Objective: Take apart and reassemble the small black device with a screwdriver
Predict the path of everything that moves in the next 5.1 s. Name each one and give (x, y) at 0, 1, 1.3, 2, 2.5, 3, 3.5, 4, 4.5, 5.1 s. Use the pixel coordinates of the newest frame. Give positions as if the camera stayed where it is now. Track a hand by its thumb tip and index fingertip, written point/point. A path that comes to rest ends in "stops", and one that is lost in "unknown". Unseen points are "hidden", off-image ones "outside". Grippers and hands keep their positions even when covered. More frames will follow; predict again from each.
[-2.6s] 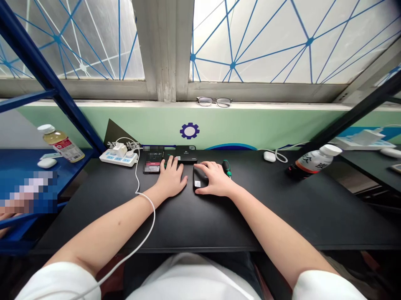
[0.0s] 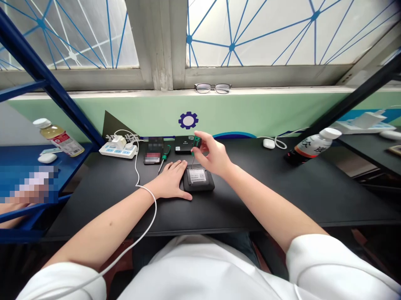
green and black screwdriver: (195, 148) (189, 150) (190, 153) (190, 148) (188, 151) (187, 147) (189, 148) (191, 150) (189, 146) (191, 145)
left hand: (193, 199)/(189, 163) (193, 198)/(193, 165) (192, 200)/(191, 166) (192, 201)/(192, 166) (192, 200)/(190, 168) (192, 198)/(191, 167) (193, 198)/(190, 167) (192, 199)/(191, 165) (191, 199)/(190, 165) (191, 179)/(189, 166)
right hand: (194, 148)/(192, 133) (181, 151)/(182, 145) (191, 144)/(184, 144) (183, 150)/(188, 147) (194, 145)/(182, 147) (183, 147)/(181, 143) (181, 149)/(187, 143) (195, 142)/(185, 144) (184, 152)/(189, 140) (187, 150)/(191, 136)

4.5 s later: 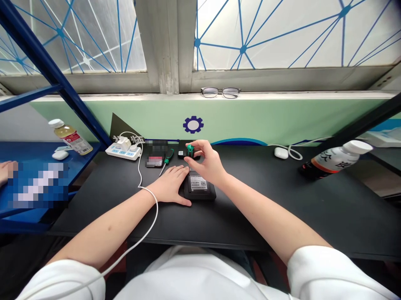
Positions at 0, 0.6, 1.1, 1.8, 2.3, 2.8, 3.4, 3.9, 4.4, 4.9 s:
green and black screwdriver: (190, 153) (192, 152) (192, 154) (192, 154) (193, 156) (192, 154) (194, 152) (209, 161) (196, 173) (190, 178)
left hand: (191, 206)/(193, 171) (191, 186)/(191, 172) (190, 185)/(192, 174) (188, 180)/(189, 174) (187, 180)/(190, 175) (187, 181)/(190, 175) (185, 172)/(185, 174) (184, 179)/(189, 167) (189, 200)/(196, 176) (190, 200)/(200, 176)
right hand: (185, 158)/(191, 146) (188, 156)/(193, 142) (186, 158)/(188, 149) (188, 156)/(191, 146) (186, 159)/(188, 149) (188, 157)/(187, 145) (191, 151)/(196, 140) (207, 157)/(214, 147) (190, 175)/(194, 163) (196, 174)/(187, 167)

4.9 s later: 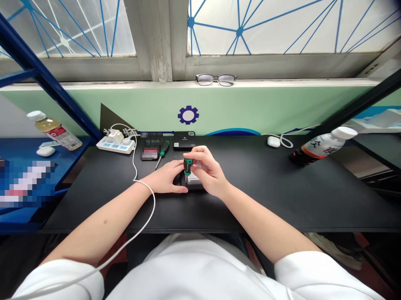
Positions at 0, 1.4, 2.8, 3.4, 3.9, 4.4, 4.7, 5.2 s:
green and black screwdriver: (187, 168) (192, 167) (190, 163) (192, 163) (191, 166) (191, 165) (190, 164) (193, 162)
left hand: (187, 191)/(196, 167) (187, 191)/(193, 167) (187, 187)/(193, 169) (186, 187)/(191, 171) stops
right hand: (193, 165)/(183, 158) (194, 166)/(186, 156) (190, 165)/(186, 155) (193, 163)/(191, 153) (188, 168)/(188, 158) (190, 167)/(187, 155) (187, 167)/(185, 155) (193, 162)/(194, 149)

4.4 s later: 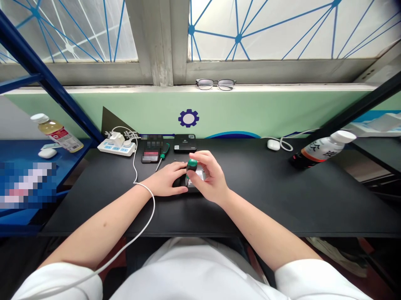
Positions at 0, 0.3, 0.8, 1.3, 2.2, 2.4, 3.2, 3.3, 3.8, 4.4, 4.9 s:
green and black screwdriver: (191, 167) (190, 167) (193, 165) (208, 152) (214, 151) (213, 152) (211, 156) stops
left hand: (186, 189)/(193, 175) (187, 189)/(192, 176) (186, 190)/(191, 175) (179, 166)/(181, 169) (169, 168)/(179, 153) (169, 169)/(182, 154) (168, 164)/(174, 151) (168, 164)/(174, 151) (169, 164)/(176, 153) (170, 165)/(176, 153) (172, 166)/(179, 156)
right hand: (190, 170)/(187, 158) (187, 170)/(185, 158) (193, 165)/(194, 152) (208, 152)/(215, 140) (213, 150)/(217, 139) (212, 151)/(216, 142) (215, 153)/(208, 143) (218, 153)/(207, 145) (210, 154)/(211, 146) (218, 154)/(208, 147) (214, 154)/(208, 146)

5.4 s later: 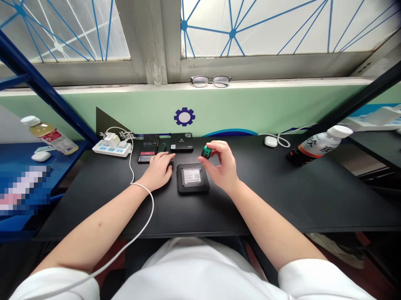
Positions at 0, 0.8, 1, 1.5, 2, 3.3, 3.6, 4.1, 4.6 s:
right hand: (200, 158)/(205, 146) (201, 157)/(206, 143) (203, 155)/(209, 142) (206, 153)/(213, 141) (203, 155)/(205, 140) (203, 154)/(205, 142) (213, 152)/(206, 140) (208, 153)/(211, 137) (209, 151)/(212, 138)

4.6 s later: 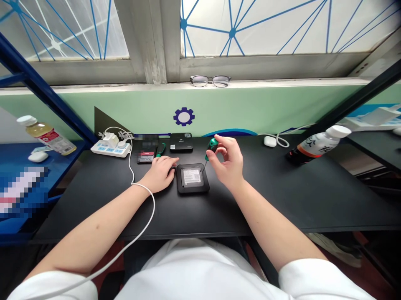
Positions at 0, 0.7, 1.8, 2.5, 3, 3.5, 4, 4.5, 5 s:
green and black screwdriver: (211, 150) (207, 152) (206, 154) (209, 152) (205, 154) (203, 156) (214, 150) (210, 152) (220, 161)
green and black screwdriver: (160, 152) (160, 152) (160, 152) (160, 152) (160, 152) (160, 152) (160, 152) (169, 148) (170, 147)
left hand: (171, 169)/(180, 161) (172, 170)/(180, 161) (164, 163)/(168, 158) (166, 163)/(169, 159) (179, 172)/(180, 168) (179, 170)/(179, 172) (160, 156)/(165, 150) (162, 157)/(162, 156) (158, 153)/(162, 146)
right hand: (209, 152)/(212, 138) (208, 154)/(208, 138) (212, 155)/(205, 141) (207, 154)/(214, 139) (204, 156)/(212, 144) (202, 158)/(210, 145) (211, 151)/(218, 139) (211, 156)/(203, 148) (190, 185)/(184, 167)

